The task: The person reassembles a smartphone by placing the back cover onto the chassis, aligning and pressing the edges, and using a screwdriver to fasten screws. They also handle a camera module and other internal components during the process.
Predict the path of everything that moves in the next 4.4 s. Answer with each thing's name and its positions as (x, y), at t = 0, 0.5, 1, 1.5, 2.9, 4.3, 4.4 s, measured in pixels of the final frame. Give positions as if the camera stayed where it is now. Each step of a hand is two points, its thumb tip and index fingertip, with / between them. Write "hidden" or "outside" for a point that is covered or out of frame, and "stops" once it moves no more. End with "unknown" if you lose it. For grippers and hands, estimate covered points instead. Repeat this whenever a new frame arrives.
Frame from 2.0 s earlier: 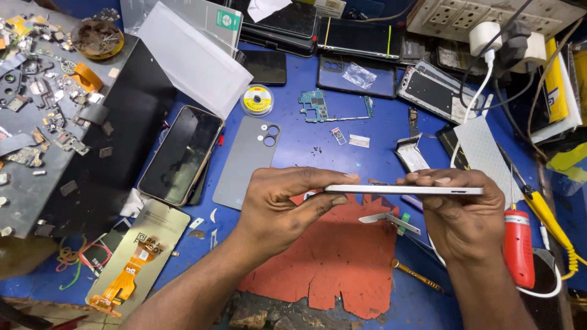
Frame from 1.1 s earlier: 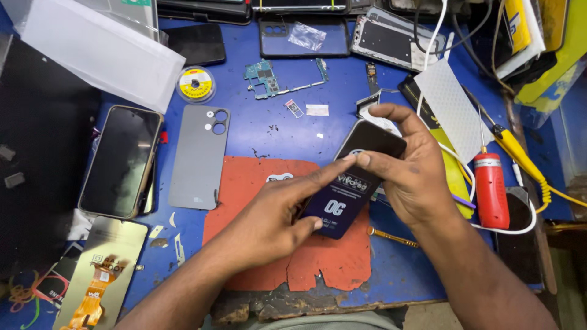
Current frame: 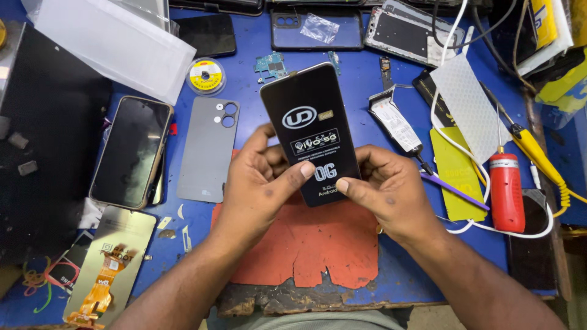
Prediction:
smartphone with open back: (312, 136) (297, 129) (300, 131) (299, 136) (326, 121) (299, 154) (296, 154)
left hand: (311, 165)/(294, 121) (301, 157)/(303, 139) (303, 161)/(303, 143) (308, 166)/(304, 151) (323, 180)/(318, 169) (258, 145)/(334, 142) (248, 144)/(336, 142)
right hand: (341, 185)/(338, 168) (337, 183)/(331, 166) (341, 183)/(337, 168) (353, 174)/(352, 159) (342, 179)/(339, 156) (326, 196)/(318, 167) (324, 195)/(315, 165)

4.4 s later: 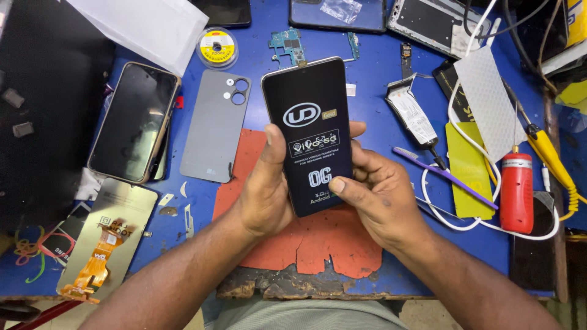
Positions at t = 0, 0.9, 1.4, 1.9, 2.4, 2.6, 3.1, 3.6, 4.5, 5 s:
smartphone with open back: (310, 138) (263, 106) (326, 127) (307, 137) (306, 140) (308, 141) (338, 171) (317, 251) (303, 253) (303, 253)
dual camera lens cover: hidden hidden hidden hidden hidden hidden hidden (300, 162) (295, 162) (301, 176)
left hand: (264, 122)/(354, 128) (200, 112)/(290, 88) (303, 143)/(327, 106) (332, 168)/(304, 82) (332, 170)/(310, 82) (332, 172)/(310, 86) (331, 164)/(317, 77) (288, 167)/(295, 156) (234, 142)/(247, 121) (272, 196)/(271, 164)
right hand: (334, 182)/(326, 151) (374, 149)/(361, 140) (339, 180)/(337, 162) (346, 178)/(352, 147) (338, 188)/(359, 150) (338, 189)/(358, 149) (363, 193)/(392, 152) (350, 269)/(350, 230) (304, 175)/(302, 153) (308, 187)/(312, 170)

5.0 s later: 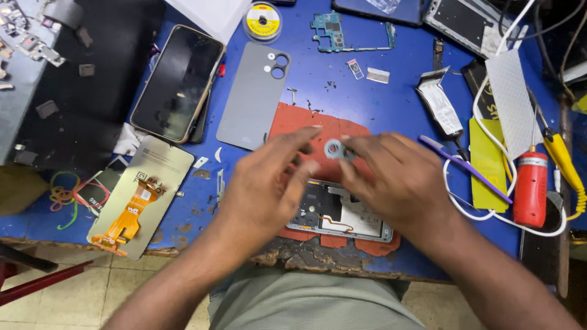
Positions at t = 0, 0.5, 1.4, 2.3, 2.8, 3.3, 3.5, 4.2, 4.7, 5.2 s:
dual camera lens cover: (338, 149) (335, 195) (322, 202) (321, 205) (336, 201) (338, 199) (338, 214) (330, 270) (316, 217) (299, 218)
left hand: (311, 165)/(315, 133) (332, 202)/(340, 185) (321, 207)/(324, 195) (320, 211)/(320, 199) (331, 206)/(336, 191) (329, 202)/(330, 177) (328, 213)/(333, 188) (235, 210)/(246, 213) (252, 208)/(253, 203) (272, 232)/(283, 215)
right hand: (342, 163)/(350, 145) (339, 201)/(353, 188) (332, 207)/(340, 197) (331, 210)/(338, 200) (341, 208)/(353, 192) (356, 212)/(352, 193) (359, 219)/(349, 211) (337, 281)/(343, 273) (326, 242)/(330, 222) (321, 239)/(308, 220)

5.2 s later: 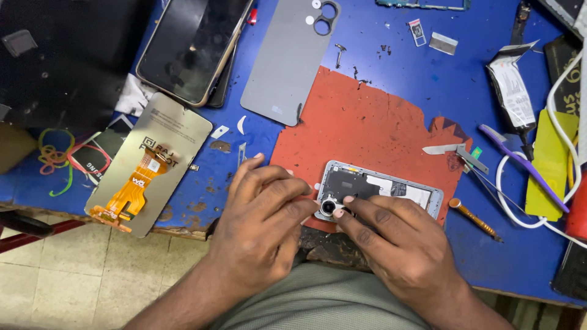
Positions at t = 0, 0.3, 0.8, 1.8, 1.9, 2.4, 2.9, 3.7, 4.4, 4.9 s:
dual camera lens cover: (330, 208) (329, 209) (329, 209) (279, 182) (277, 182) (266, 166) (273, 168) (271, 168) (285, 175) (280, 180)
gold precision screwdriver: (475, 219) (475, 219) (475, 219) (513, 208) (568, 171) (400, 100) (410, 200) (388, 204) (350, 224) (348, 223)
left hand: (296, 221)/(313, 204) (297, 227)/(318, 208) (298, 231)/(321, 209) (281, 189)/(276, 160) (284, 189)/(281, 159) (274, 178)/(273, 147) (284, 179)/(284, 146) (285, 180)/(285, 147) (296, 189)/(288, 149) (283, 192)/(280, 159)
right hand: (351, 234)/(341, 212) (350, 230)/(339, 210) (352, 231)/(339, 209) (504, 208)/(518, 201) (568, 178)/outside (387, 106)/(426, 82) (403, 207)/(441, 185) (383, 216)/(413, 194) (343, 249)/(354, 238) (343, 250)/(354, 239)

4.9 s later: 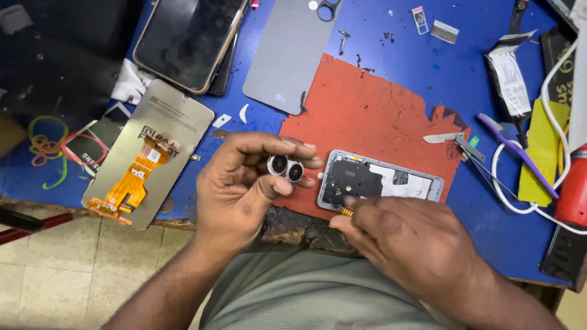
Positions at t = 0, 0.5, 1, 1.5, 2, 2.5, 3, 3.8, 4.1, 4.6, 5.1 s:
dual camera lens cover: (285, 168) (295, 178) (330, 202) (361, 216) (338, 201) stops
gold precision screwdriver: (348, 212) (344, 214) (447, 230) (440, 263) (376, 250) (381, 255) (380, 267) (401, 262) (385, 265) (397, 260) (386, 252)
left hand: (289, 181)/(285, 147) (305, 189)/(300, 163) (339, 222)/(325, 198) (373, 236)/(364, 207) (311, 206)/(322, 189) (309, 215)/(323, 198) (306, 229)/(329, 212) (321, 235)/(330, 218) (321, 235)/(333, 219) (325, 238)/(336, 219) (306, 229)/(334, 204)
right hand: (346, 237)/(358, 225) (345, 230)/(352, 214) (401, 201)/(410, 183) (370, 231)/(381, 212) (356, 223)/(349, 205) (357, 225)/(353, 205) (357, 233)/(344, 211) (376, 229)/(368, 208) (361, 239)/(356, 215) (363, 234)/(358, 213) (365, 230)/(350, 202)

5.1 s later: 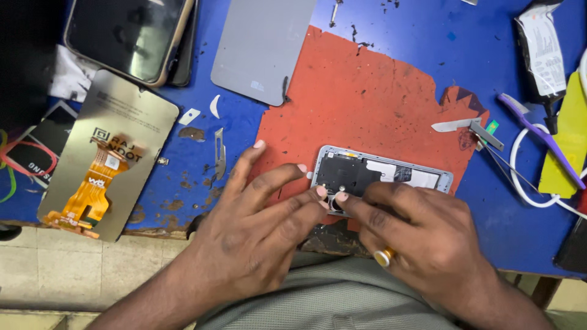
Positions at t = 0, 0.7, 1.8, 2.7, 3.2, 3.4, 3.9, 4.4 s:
gold precision screwdriver: (384, 257) (404, 268) (368, 224) (360, 218) (357, 216) (344, 209) (335, 201) (345, 216)
left hand: (296, 229)/(326, 204) (284, 213)/(314, 182) (313, 207)/(321, 190) (307, 209)/(319, 187) (305, 210)/(317, 186) (309, 209)/(317, 184) (299, 209)/(313, 181) (302, 213)/(320, 193)
right hand: (361, 230)/(344, 201) (373, 227)/(358, 207) (337, 220)/(344, 185) (333, 220)/(343, 186) (339, 220)/(346, 185) (360, 214)/(350, 183) (348, 216)/(352, 184) (358, 221)/(356, 190)

